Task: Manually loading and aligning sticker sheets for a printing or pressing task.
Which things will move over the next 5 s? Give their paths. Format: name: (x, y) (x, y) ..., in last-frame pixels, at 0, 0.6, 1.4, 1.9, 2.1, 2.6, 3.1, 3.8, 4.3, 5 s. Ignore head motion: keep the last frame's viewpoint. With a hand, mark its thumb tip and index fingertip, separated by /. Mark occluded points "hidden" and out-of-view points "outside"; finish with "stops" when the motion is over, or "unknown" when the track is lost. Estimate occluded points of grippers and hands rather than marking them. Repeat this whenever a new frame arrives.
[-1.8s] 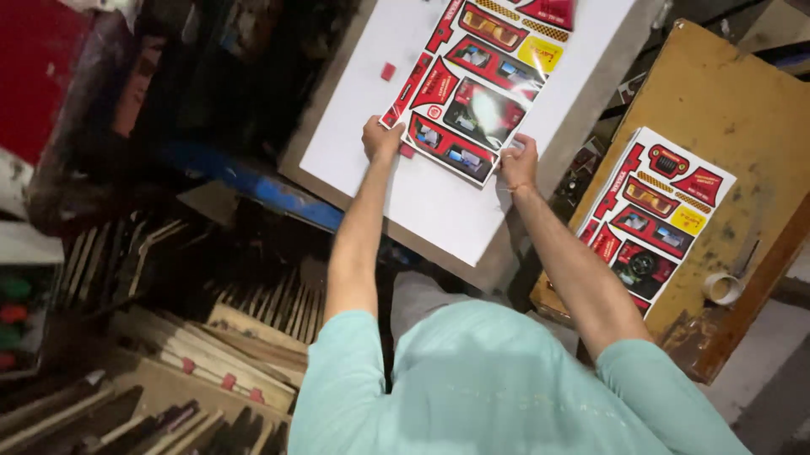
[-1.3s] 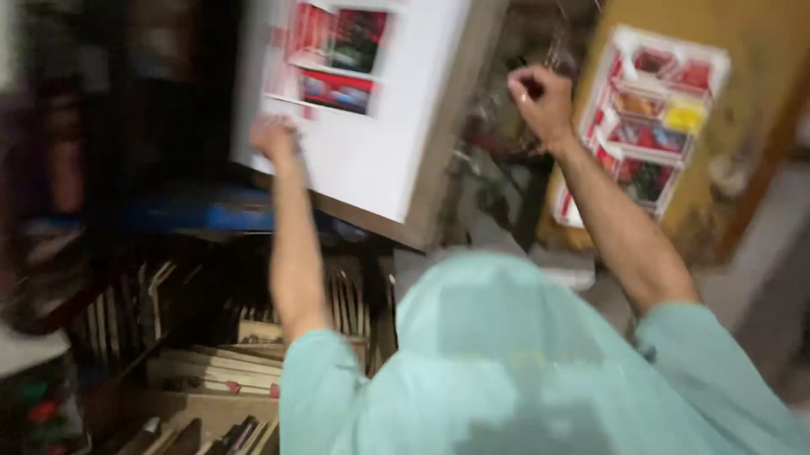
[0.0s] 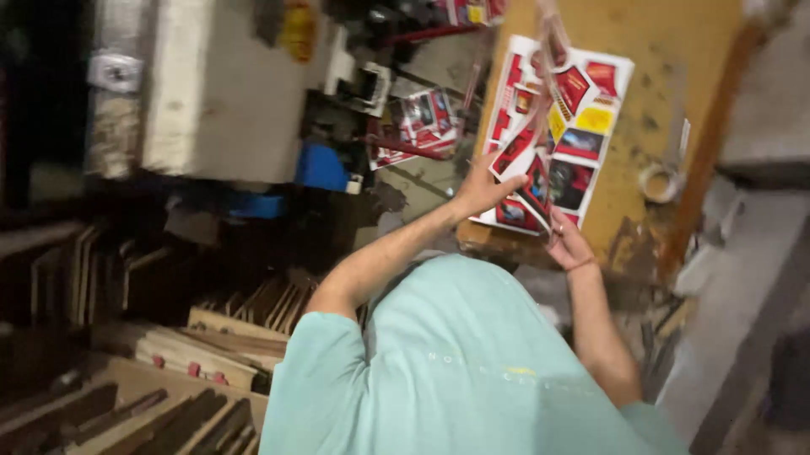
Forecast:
red printed sticker sheet: (544, 126) outside outside outside outside outside outside hidden hidden hidden
red printed sticker sheet: (572, 145) (572, 145) (572, 145) (581, 133) (574, 135) (487, 107) (302, 3) outside hidden hidden
red printed sticker sheet: hidden hidden hidden hidden hidden (572, 143) (572, 143) (572, 143) (581, 135) (535, 106)
left hand: (524, 179)/(520, 157) (273, 93)/(267, 92) (225, 121)/(215, 112) (491, 226)/(493, 210) (530, 218)/(525, 208) (444, 156)/(440, 136) (272, 81)/(265, 84) (220, 107)/(208, 95) (482, 207)/(484, 191) (495, 159)/(495, 131)
right hand: (551, 217)/(545, 198) (370, 97)/(378, 81) (498, 196)/(517, 203) (509, 200)/(520, 203) (536, 206)/(533, 202) (516, 188)/(514, 160) (377, 89)/(386, 73) (501, 171)/(518, 172) (512, 202)/(519, 205) (546, 195)/(536, 171)

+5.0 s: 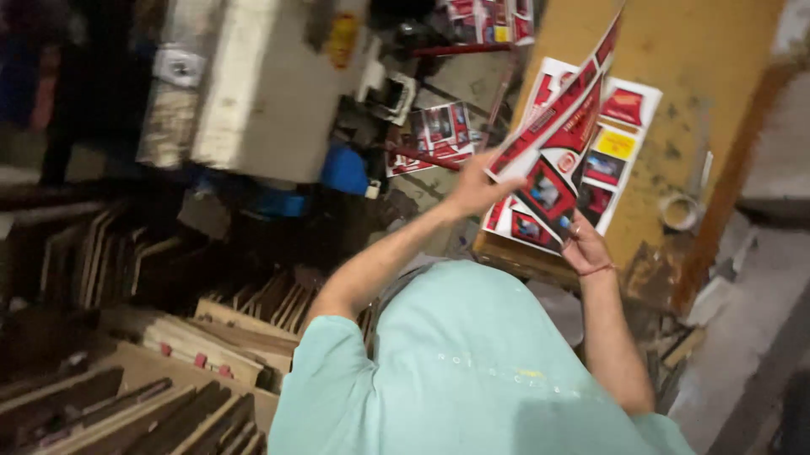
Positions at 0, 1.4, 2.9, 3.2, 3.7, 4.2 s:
red printed sticker sheet: (563, 133) outside outside outside hidden hidden
red printed sticker sheet: (601, 164) (601, 164) (381, 17) (357, 24) (274, 14) (274, 14)
red printed sticker sheet: hidden hidden (575, 150) (575, 150) (575, 150) (595, 147)
left hand: (523, 182)/(523, 155) (244, 120)/(235, 106) (321, 100)/(319, 94) (304, 87)/(297, 90) (255, 99)/(243, 91) (482, 206)/(483, 193)
right hand: (566, 218)/(556, 193) (497, 217)/(521, 219) (425, 108)/(435, 87) (403, 96)/(410, 84) (499, 129)/(505, 130) (520, 207)/(529, 210)

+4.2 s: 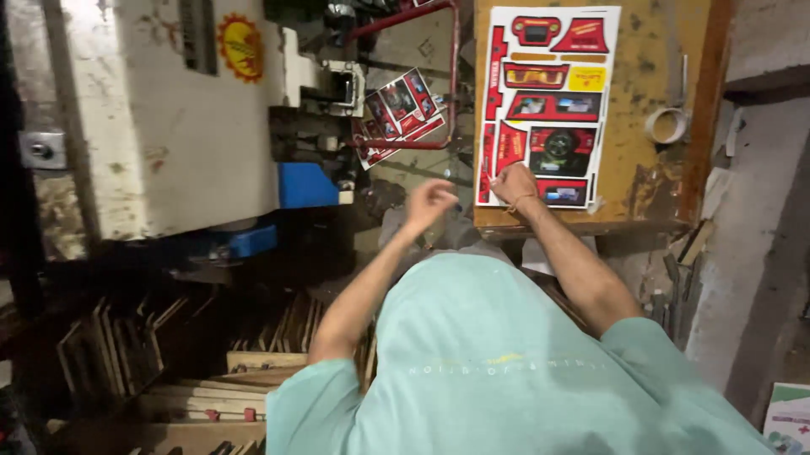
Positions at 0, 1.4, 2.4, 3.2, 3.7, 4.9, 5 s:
red printed sticker sheet: (548, 107) (291, 51) hidden hidden hidden hidden hidden
red printed sticker sheet: hidden (495, 117) (557, 106) (527, 100) (291, 42) hidden hidden
red printed sticker sheet: hidden hidden hidden (549, 110) (549, 110) (565, 104) (564, 102)
left hand: (453, 199)/(450, 186) (251, 130)/(245, 135) (374, 174)/(369, 163) (511, 161)/(504, 132) (266, 139)/(260, 133) (409, 181)/(403, 167) (464, 191)/(460, 175)
right hand: (492, 186)/(502, 186) (349, 109)/(349, 92) (490, 187)/(505, 184) (547, 173)/(537, 153) (374, 105)/(378, 82) (499, 182)/(512, 182) (508, 177)/(517, 179)

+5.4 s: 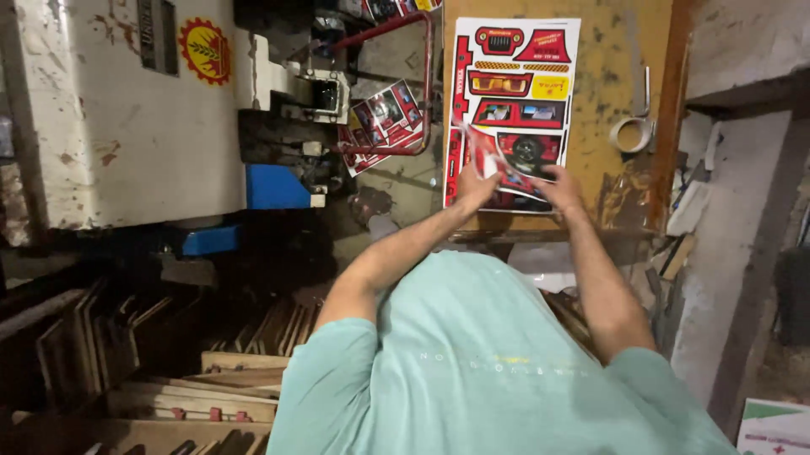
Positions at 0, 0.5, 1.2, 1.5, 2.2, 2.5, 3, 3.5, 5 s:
red printed sticker sheet: (513, 111) (404, 57) (278, 37) (221, 61) (221, 61) (221, 61) (221, 61) hidden hidden
red printed sticker sheet: hidden (517, 121) (517, 121) (517, 121) (529, 105) (514, 112) (390, 66) (276, 44) hidden
left hand: (499, 175)/(495, 166) (337, 148)/(331, 136) (240, 114)/(233, 118) (194, 136)/(180, 136) (471, 211)/(470, 192) (505, 174)/(496, 166) (326, 144)/(319, 121) (229, 116)/(223, 120) (521, 180)/(509, 171)
right hand: (531, 180)/(542, 169) (454, 148)/(450, 122) (331, 93)/(332, 80) (386, 92)/(390, 90) (476, 181)/(484, 181) (537, 181)/(543, 173) (447, 147)/(441, 112) (331, 99)/(337, 79) (558, 186)/(565, 178)

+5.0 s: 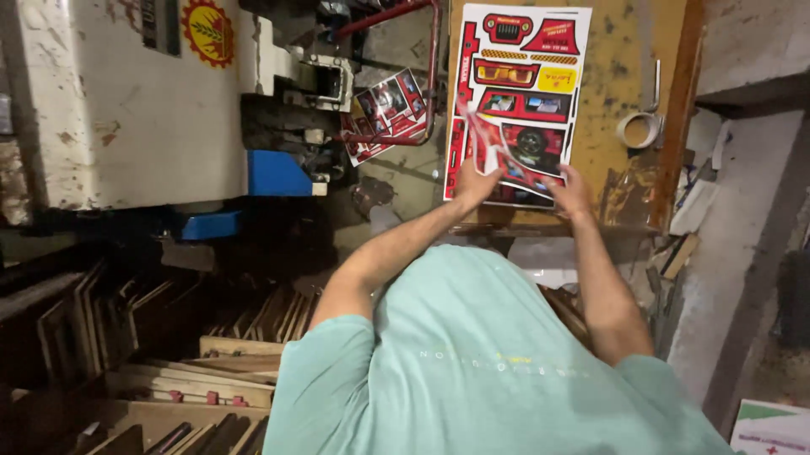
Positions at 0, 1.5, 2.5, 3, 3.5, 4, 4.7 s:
red printed sticker sheet: (521, 101) (114, 50) (114, 50) (114, 50) (114, 50) hidden hidden
red printed sticker sheet: hidden (487, 95) (521, 106) (308, 33) (258, 35) (199, 62) (199, 62)
red printed sticker sheet: hidden hidden hidden (523, 105) (523, 105) (523, 105) (535, 93)
left hand: (502, 171)/(490, 162) (179, 140)/(169, 134) (512, 168)/(498, 147) (270, 127)/(261, 111) (229, 114)/(222, 123) (188, 148)/(175, 143) (508, 188)/(501, 180)
right hand: (543, 177)/(550, 169) (419, 102)/(428, 100) (561, 180)/(568, 168) (406, 128)/(401, 100) (328, 110)/(329, 90) (439, 125)/(451, 127) (500, 170)/(498, 165)

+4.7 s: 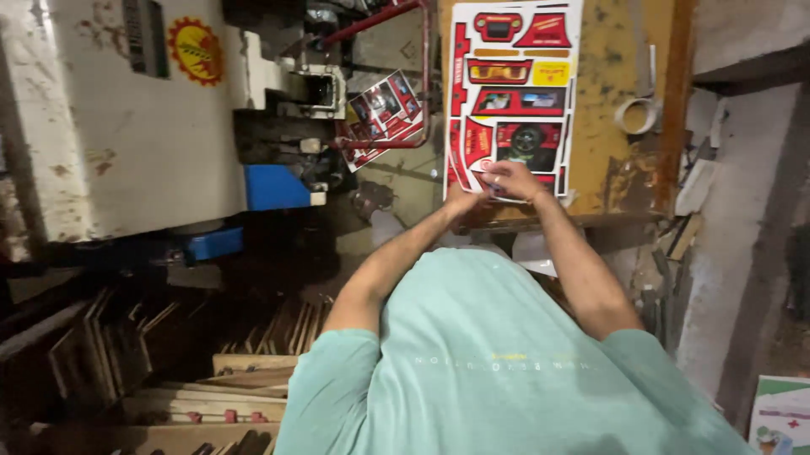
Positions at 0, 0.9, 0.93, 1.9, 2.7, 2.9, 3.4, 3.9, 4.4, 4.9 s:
red printed sticker sheet: (513, 101) (236, 68) (224, 68) (135, 87) (135, 87) (135, 87) (135, 87) hidden hidden hidden
red printed sticker sheet: hidden (492, 116) (492, 116) (492, 116) (497, 103) (484, 96) (197, 72) (206, 60) (79, 71) hidden
left hand: (495, 194)/(487, 186) (221, 169)/(217, 163) (219, 166)/(215, 162) (183, 187)/(171, 179) (496, 161)/(489, 146) (484, 161)/(475, 132) (217, 162)/(209, 156) (229, 136)/(217, 140) (169, 205)/(154, 197) (455, 201)/(446, 179)
right hand: (485, 177)/(484, 172) (343, 139)/(343, 113) (332, 137)/(333, 112) (439, 177)/(465, 176) (539, 172)/(544, 161) (527, 170)/(522, 149) (323, 124)/(321, 89) (318, 103)/(315, 88) (426, 167)/(453, 165) (456, 172)/(467, 172)

